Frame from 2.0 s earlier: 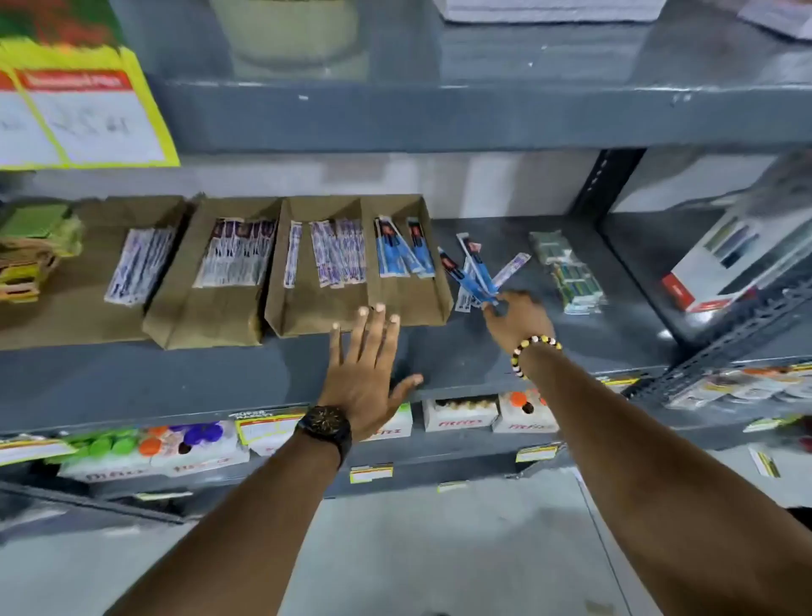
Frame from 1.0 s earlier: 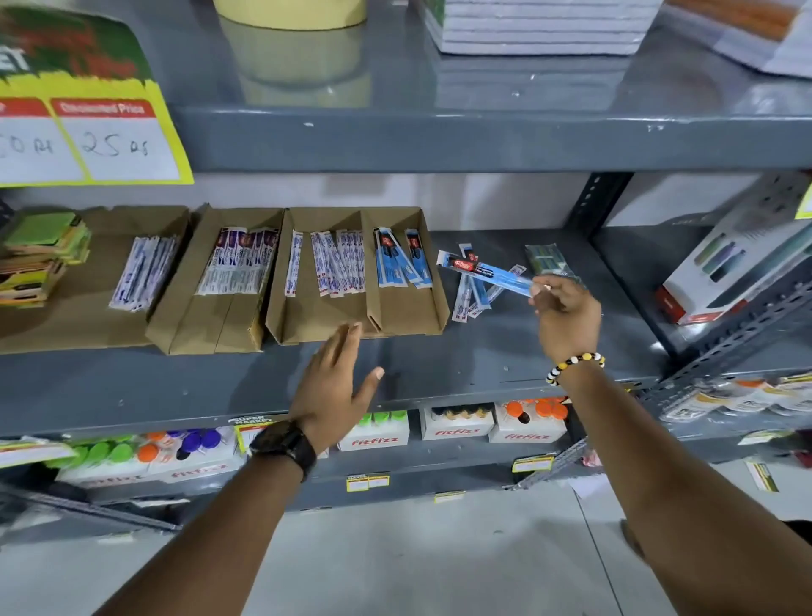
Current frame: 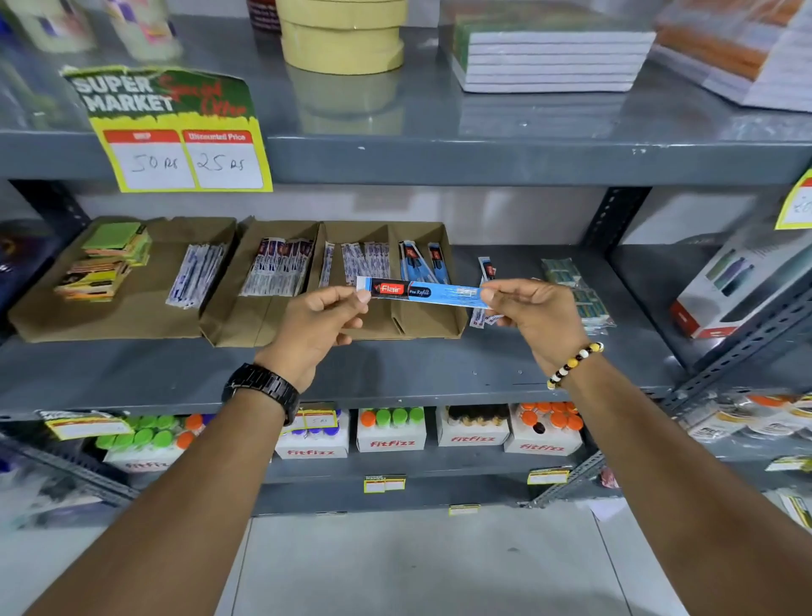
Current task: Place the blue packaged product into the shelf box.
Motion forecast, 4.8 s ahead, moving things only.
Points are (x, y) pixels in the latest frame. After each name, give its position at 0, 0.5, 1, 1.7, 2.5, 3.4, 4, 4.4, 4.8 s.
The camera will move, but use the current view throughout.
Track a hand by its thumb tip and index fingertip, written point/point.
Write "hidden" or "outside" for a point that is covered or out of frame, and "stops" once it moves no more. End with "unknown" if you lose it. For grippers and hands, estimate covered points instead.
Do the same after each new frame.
blue pen packet: (425, 292) (429, 290) (438, 271) (408, 265) (417, 263) stops
blue pen packet: (488, 273) (488, 273) (488, 273) (488, 273) (488, 277) (471, 264) (441, 298) (440, 300) (448, 288)
left hand: (366, 294)/(365, 293) (368, 281)/(370, 283) (383, 354)/(365, 324) (390, 369)/(371, 330) (392, 371)/(375, 332) (395, 296)/(377, 265) (377, 307)/(383, 305) (378, 310)/(380, 307) (391, 334)/(380, 315)
right hand: (485, 291)/(483, 284) (481, 303)/(477, 298) (466, 307)/(464, 308) (434, 289)/(431, 284) (493, 307)/(506, 319) (520, 292)/(519, 284) (500, 305)/(498, 296) (500, 305)/(498, 297) (496, 312)/(495, 305)

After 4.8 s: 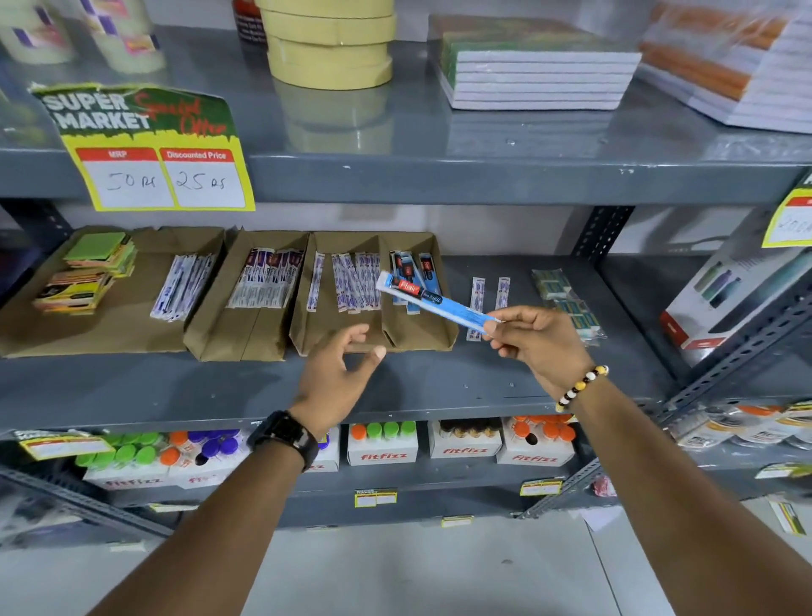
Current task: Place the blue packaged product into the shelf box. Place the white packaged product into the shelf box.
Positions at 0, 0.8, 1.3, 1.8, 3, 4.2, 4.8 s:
blue pen packet: (438, 304) (408, 278) stops
white pen packet: (477, 305) (477, 305) (477, 305) (471, 300) (450, 301) (399, 322) (365, 310)
left hand: (381, 350)/(369, 329) (378, 382)/(357, 354) (378, 381)/(359, 353) (377, 383)/(360, 353) (365, 340)/(367, 318) (328, 317)/(332, 317) (344, 377)/(331, 357)
right hand: (487, 327)/(486, 320) (420, 313)/(423, 303) (458, 334)/(451, 315) (469, 328)/(474, 340) (512, 298)/(511, 297) (462, 329)/(458, 325) (394, 347)/(393, 346)

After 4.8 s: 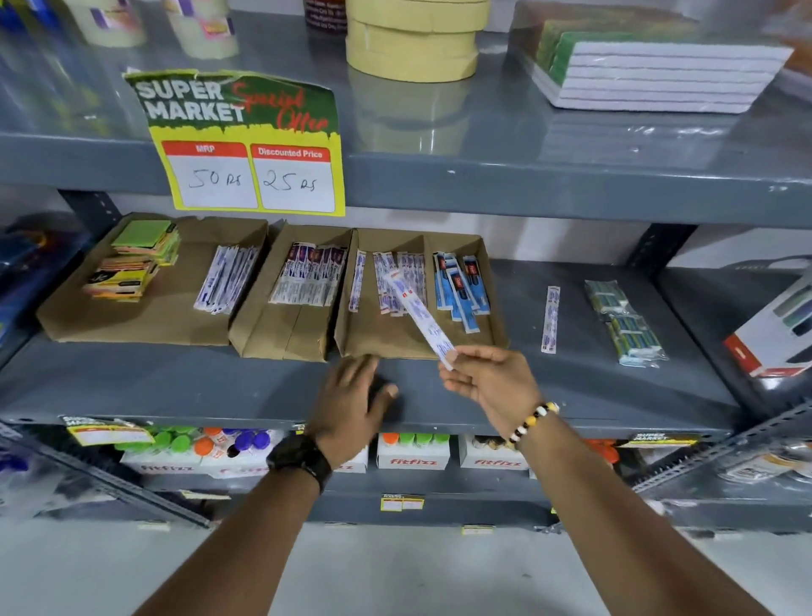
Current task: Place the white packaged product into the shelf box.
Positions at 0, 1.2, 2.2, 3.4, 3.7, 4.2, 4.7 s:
white pen packet: (422, 319) (387, 283) (387, 283) (387, 283) (387, 283) (387, 283) hidden
white pen packet: (551, 319) (551, 319) (543, 311) (476, 313) (460, 334) (428, 298) (377, 278)
left hand: (392, 385)/(376, 362) (399, 403)/(384, 363) (398, 402)/(382, 366) (397, 308)/(404, 306) (387, 306)/(393, 307) (370, 375)/(368, 363) (388, 403)/(370, 364)
right hand: (449, 359)/(447, 357) (466, 331)/(454, 324) (564, 341)/(561, 342) (551, 308)/(544, 302) (525, 344)/(521, 339) (460, 341)/(459, 336) (384, 305)/(384, 306)

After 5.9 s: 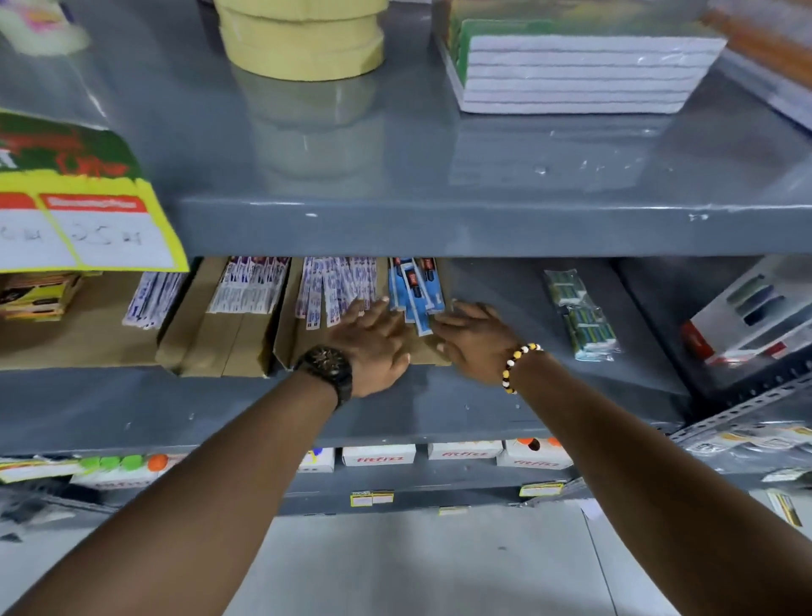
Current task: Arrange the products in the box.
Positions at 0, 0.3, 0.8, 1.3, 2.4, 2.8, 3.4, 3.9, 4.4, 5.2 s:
blue pen packet: (415, 297) (418, 301) (411, 288) (412, 282) (412, 280) (408, 279) (396, 277) stops
left hand: (408, 352)/(408, 320) (404, 347)/(409, 325) (410, 332)/(416, 312) (411, 336)/(417, 314) (415, 334)/(416, 314) (366, 332)/(366, 304) (315, 349)/(318, 328) (306, 337)/(312, 328) (312, 338)/(310, 324) (329, 335)/(335, 312)
right hand: (443, 346)/(436, 335) (444, 344)/(427, 339) (433, 336)/(425, 314) (424, 329)/(423, 319) (427, 323)/(422, 312) (419, 322)/(410, 291) (343, 342)/(344, 328) (343, 330)/(338, 315) (336, 334)/(335, 311) (337, 323)/(345, 319)

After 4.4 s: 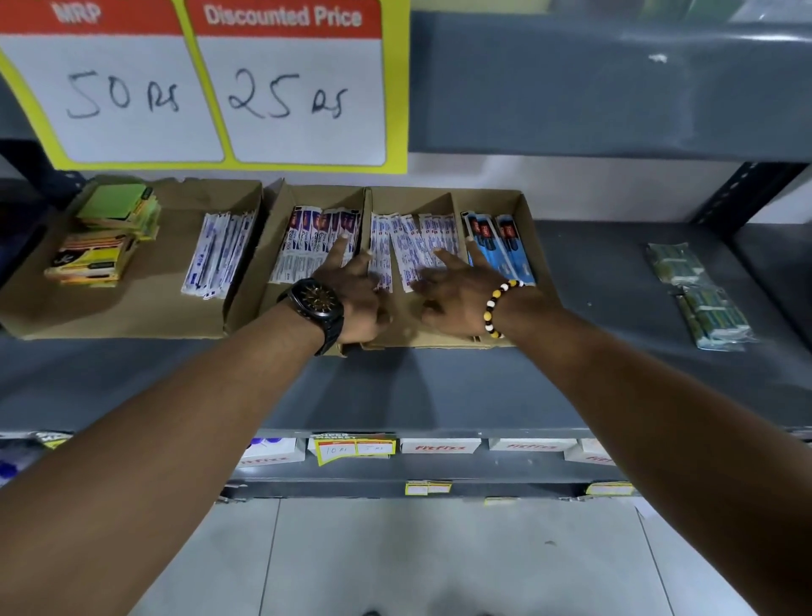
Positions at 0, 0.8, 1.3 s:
left hand: (393, 313)/(384, 298) (412, 310)/(413, 285) (410, 311)/(405, 290)
right hand: (421, 309)/(413, 284) (423, 297)/(423, 293) (425, 295)/(431, 295)

